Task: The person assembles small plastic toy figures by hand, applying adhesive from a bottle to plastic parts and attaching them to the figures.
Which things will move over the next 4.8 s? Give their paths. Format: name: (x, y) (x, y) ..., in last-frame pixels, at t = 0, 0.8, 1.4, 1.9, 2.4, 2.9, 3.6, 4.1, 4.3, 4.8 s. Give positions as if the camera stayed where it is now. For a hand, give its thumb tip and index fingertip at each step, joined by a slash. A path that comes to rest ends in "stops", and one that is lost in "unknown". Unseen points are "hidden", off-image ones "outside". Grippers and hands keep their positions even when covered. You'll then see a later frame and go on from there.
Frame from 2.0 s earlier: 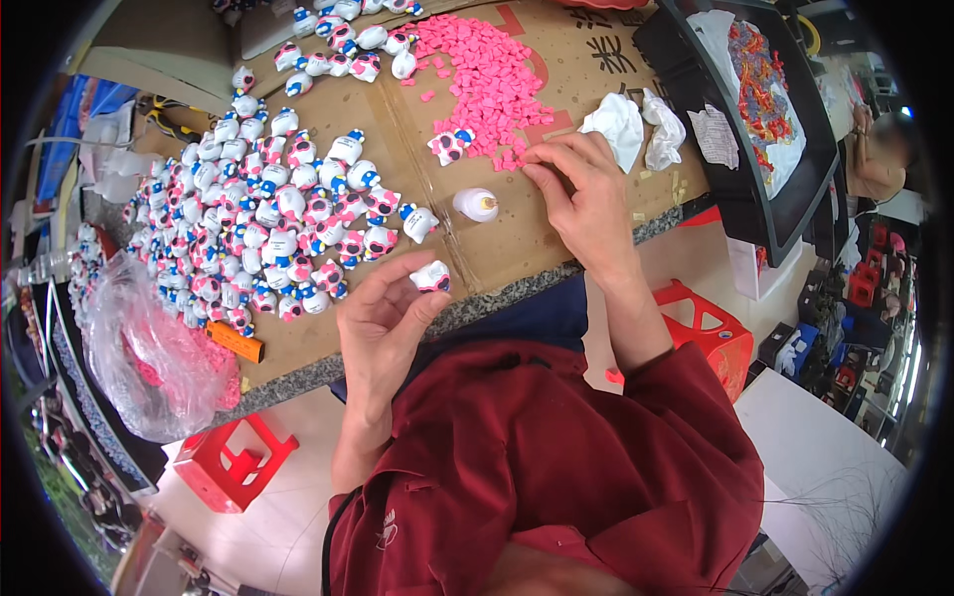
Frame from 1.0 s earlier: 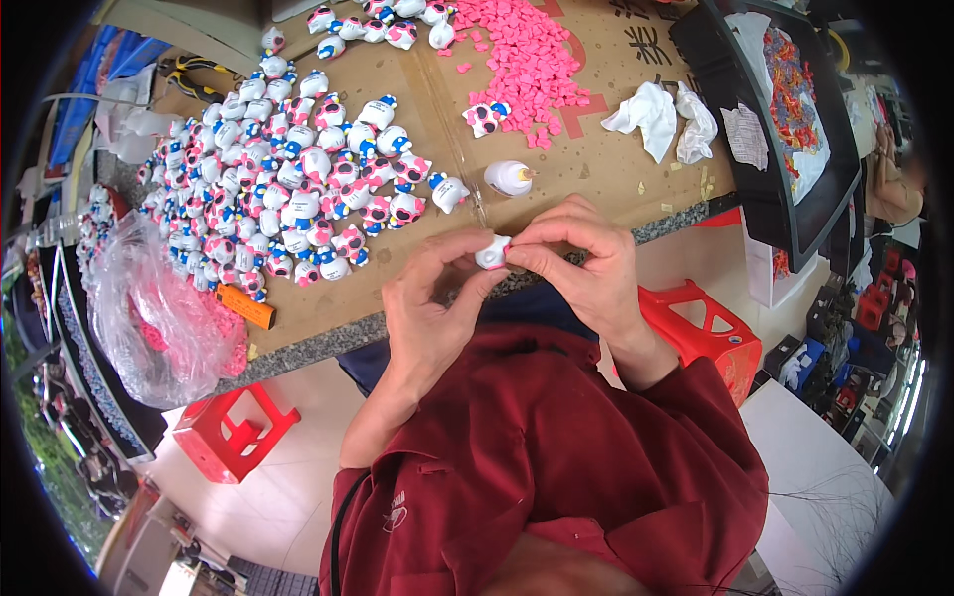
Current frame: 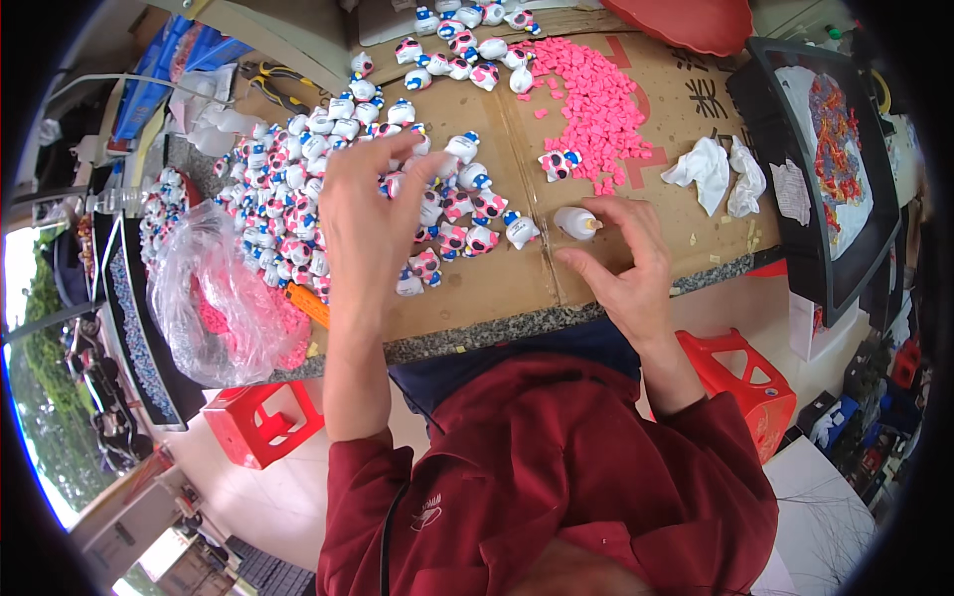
small glue bottle with yellow nozzle: (577, 223) (612, 261) (604, 303) (606, 299) (581, 219) (573, 221) (573, 221) (573, 221) (573, 221) (572, 229)
white cat toy figure: hidden (490, 236) (507, 266) (501, 262) (518, 275) (528, 279) (550, 288) (545, 282) (510, 254) hidden
tiny pink plastic part: hidden hidden hidden hidden hidden (595, 191) (564, 282) (556, 289) hidden hidden
left hand: (429, 161)/(404, 140) (465, 240)/(484, 206) (506, 286)/(492, 253) (500, 282)/(485, 248) (519, 295)/(511, 256) (527, 299)/(520, 262) (553, 303)/(547, 273) (545, 297)/(545, 263) (522, 272)/(520, 242) (492, 85)/(472, 61)
right hand: (568, 247)/(594, 207) (590, 276)/(604, 233) (577, 319)/(593, 273) (580, 311)/(594, 270) (565, 241)/(581, 204) (612, 199)/(615, 189) (580, 292)/(574, 273) (568, 297)/(570, 282) (573, 294)/(586, 270) (567, 242)/(579, 216)

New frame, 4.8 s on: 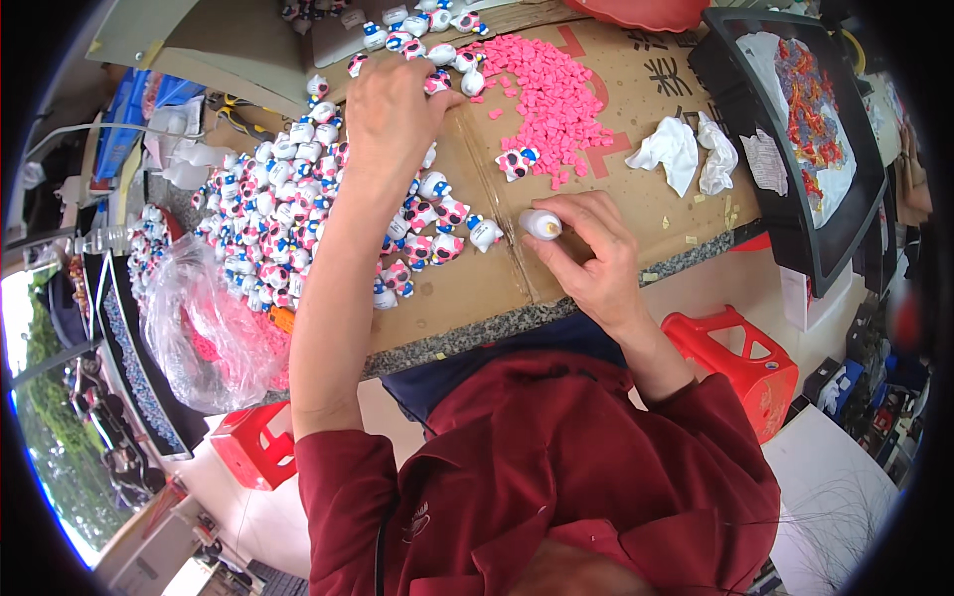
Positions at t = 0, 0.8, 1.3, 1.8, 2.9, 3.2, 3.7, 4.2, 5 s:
small glue bottle with yellow nozzle: (540, 225) (570, 217) (591, 269) (576, 288) (536, 210) (536, 210) (536, 210) (536, 210) (538, 219)
white cat toy figure: hidden (415, 79) (467, 249) (480, 261) (491, 278) (500, 280) (531, 285) (529, 284) hidden
tiny pink plastic part: hidden hidden hidden hidden hidden (579, 166) (544, 275) (539, 290) hidden
left hand: (451, 90)/(429, 68) (430, 83)/(403, 76) (471, 269)/(456, 221) (481, 282)/(476, 241) (492, 293)/(484, 253) (504, 300)/(497, 256) (532, 303)/(521, 269) (530, 303)/(527, 269) (511, 178)/(504, 142)
right hand: (536, 238)/(546, 211) (549, 234)/(563, 194) (560, 288)/(575, 237) (544, 307)/(555, 256) (538, 241)/(546, 197) (593, 174)/(595, 163) (561, 284)/(560, 272) (551, 291)/(550, 275) (538, 235)/(546, 206)

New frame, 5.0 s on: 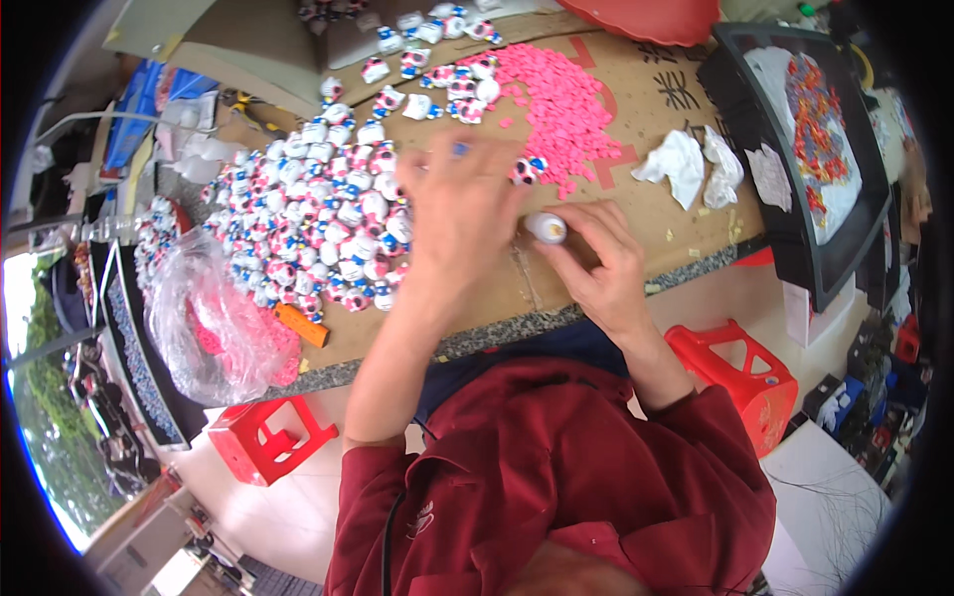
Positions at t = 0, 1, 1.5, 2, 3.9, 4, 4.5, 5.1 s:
small glue bottle with yellow nozzle: (546, 228) (580, 231) (575, 300) (570, 303) (552, 226) stops
white cat toy figure: (526, 170) (384, 117) (472, 279) (478, 278) (534, 299) (534, 299) (517, 292) hidden
tiny pink plastic part: hidden hidden hidden hidden (547, 303) (546, 303) (526, 297) hidden
left hand: (520, 186)/(515, 151) (398, 132)/(385, 99) (487, 300)/(474, 254) (489, 294)/(477, 255) (530, 312)/(522, 282) (530, 311)/(523, 281) (518, 306)/(510, 278) (341, 114)/(333, 93)
right hand: (545, 244)/(554, 215) (562, 248)/(574, 211) (553, 315)/(561, 269) (550, 320)/(558, 276) (551, 300)/(548, 285) (551, 299)/(548, 283) (541, 297)/(538, 284) (547, 253)/(565, 210)

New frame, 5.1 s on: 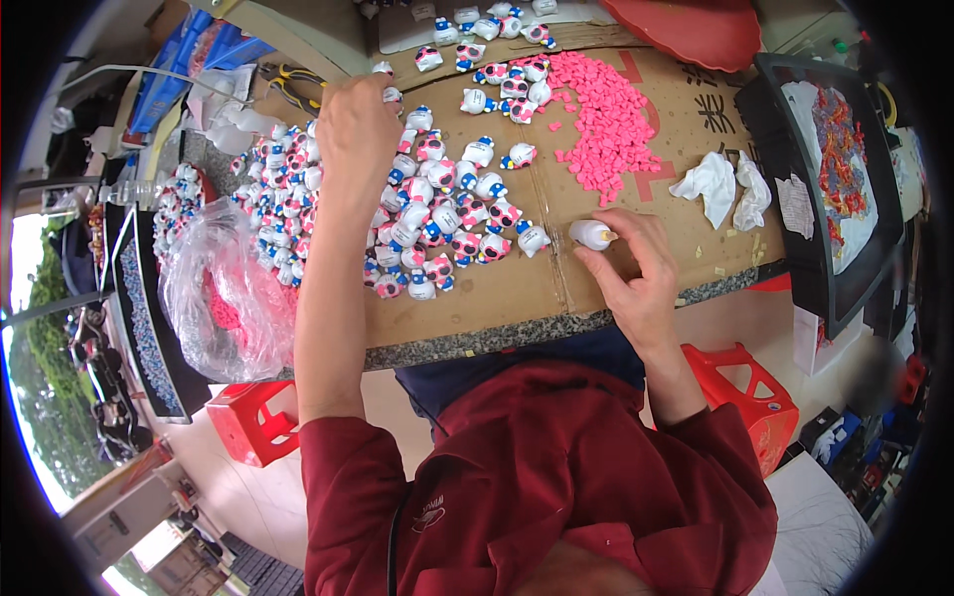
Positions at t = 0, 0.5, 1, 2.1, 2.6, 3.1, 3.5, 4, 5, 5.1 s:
small glue bottle with yellow nozzle: (592, 234) (619, 288) (599, 310) (581, 232) stops
white cat toy figure: (391, 95) (503, 261) (518, 276) (535, 290) (544, 290) (560, 293) (559, 291) (551, 287) (551, 212) (551, 212)
tiny pink plastic part: hidden hidden hidden (614, 198) (615, 213) (572, 291) (569, 297) (559, 295) hidden hidden
left hand: (389, 99)/(383, 78) (507, 274)/(505, 230) (524, 293)/(516, 256) (541, 309)/(536, 270) (555, 309)/(544, 272) (570, 305)/(557, 279) (560, 311)/(557, 276) (548, 303)/(547, 268) (504, 120)/(483, 108) (493, 109)/(477, 99)
right hand: (581, 257)/(603, 217) (597, 304)/(612, 257) (574, 325)/(587, 280) (627, 210)/(626, 194) (626, 222)/(628, 211) (579, 299)/(584, 286) (577, 303)/(580, 285) (574, 304)/(575, 285) unknown

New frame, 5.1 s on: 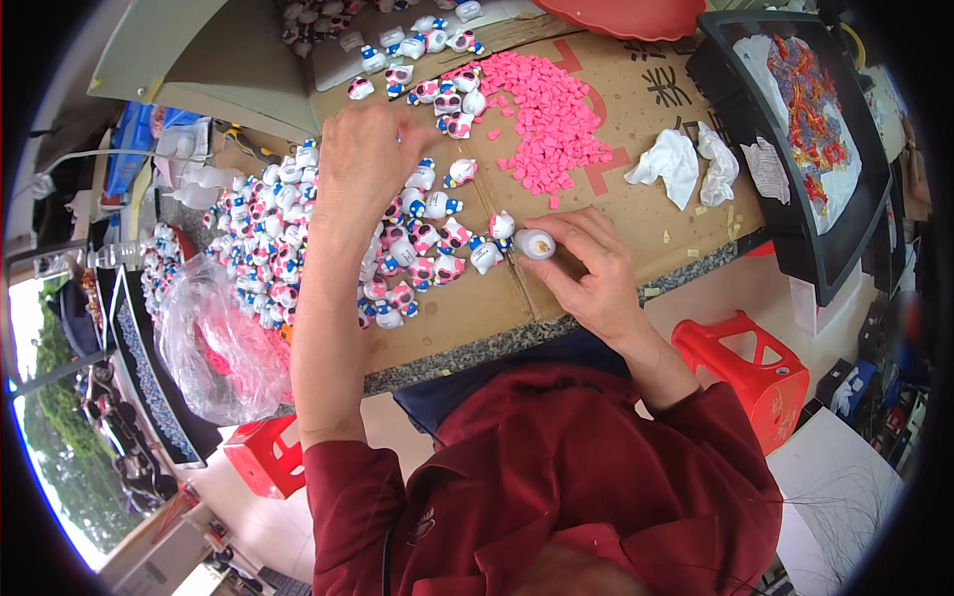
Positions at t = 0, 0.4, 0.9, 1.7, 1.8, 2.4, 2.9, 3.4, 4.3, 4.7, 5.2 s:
small glue bottle with yellow nozzle: (535, 244) (544, 243) (582, 313) (575, 308) (579, 290) (529, 245) stops
white cat toy figure: hidden (428, 115) (467, 289) (477, 290) (478, 291) (486, 294) (508, 299) (524, 305) (515, 301) (417, 188) hidden
tiny pink plastic part: hidden hidden hidden hidden hidden (553, 201) (550, 283) (532, 297) (525, 308) hidden hidden
left hand: (428, 129)/(411, 122) (422, 115)/(436, 85) (484, 306)/(458, 271) (500, 311)/(471, 272) (501, 309)/(472, 274) (495, 312)/(479, 275) (517, 316)/(498, 281) (534, 320)/(515, 293) (514, 315)/(508, 280) (425, 177)/(416, 161) (406, 115)/(384, 107)
right hand: (531, 261)/(536, 227) (534, 258)/(540, 227) (553, 327)/(562, 276) (554, 321)/(561, 276) (558, 306)/(568, 259) (574, 211)/(571, 196) (563, 284)/(557, 271) (548, 307)/(541, 296) (540, 312)/(540, 294) (526, 263)/(538, 226) (528, 262)/(534, 229)

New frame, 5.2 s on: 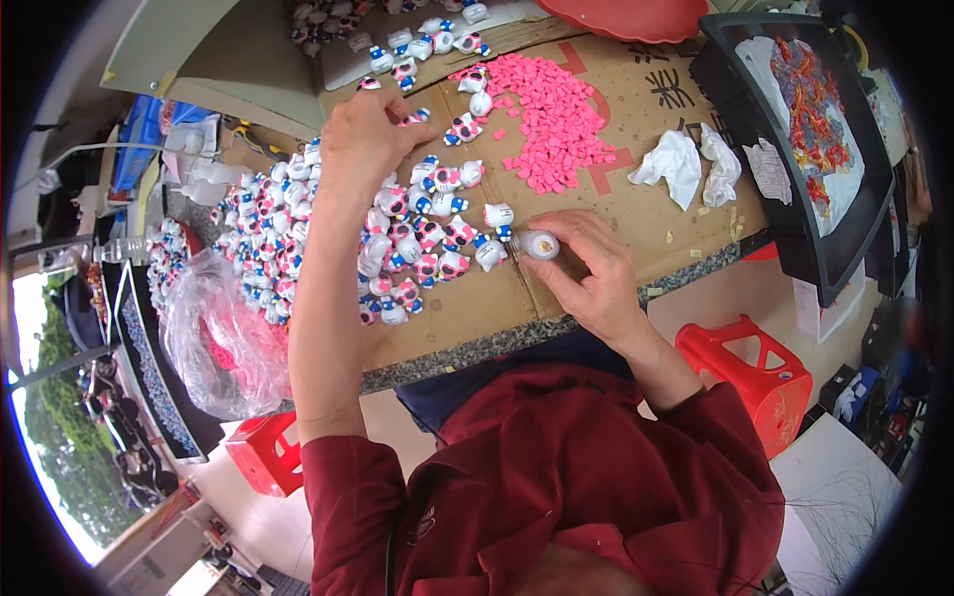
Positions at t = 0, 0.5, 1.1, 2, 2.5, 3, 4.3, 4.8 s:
small glue bottle with yellow nozzle: (538, 244) (556, 244) (568, 310) (576, 258) (535, 237) stops
white cat toy figure: hidden (415, 76) (478, 286) (481, 294) (494, 294) (520, 297) (520, 291) (444, 235)
tiny pink plastic part: hidden hidden hidden hidden (572, 182) (556, 277) (527, 298) hidden
left hand: (416, 114)/(393, 107) (425, 92)/(405, 59) (495, 305)/(468, 272) (496, 311)/(473, 277) (501, 311)/(489, 273) (526, 314)/(505, 281) (518, 308)/(516, 274) (453, 253)/(436, 227)
right hand: (533, 260)/(540, 227) (541, 263)/(550, 226) (544, 330)/(549, 282) (555, 278)/(562, 238) (586, 189)/(590, 176) (568, 280)/(566, 265) (542, 303)/(536, 286) (551, 283)/(567, 259)

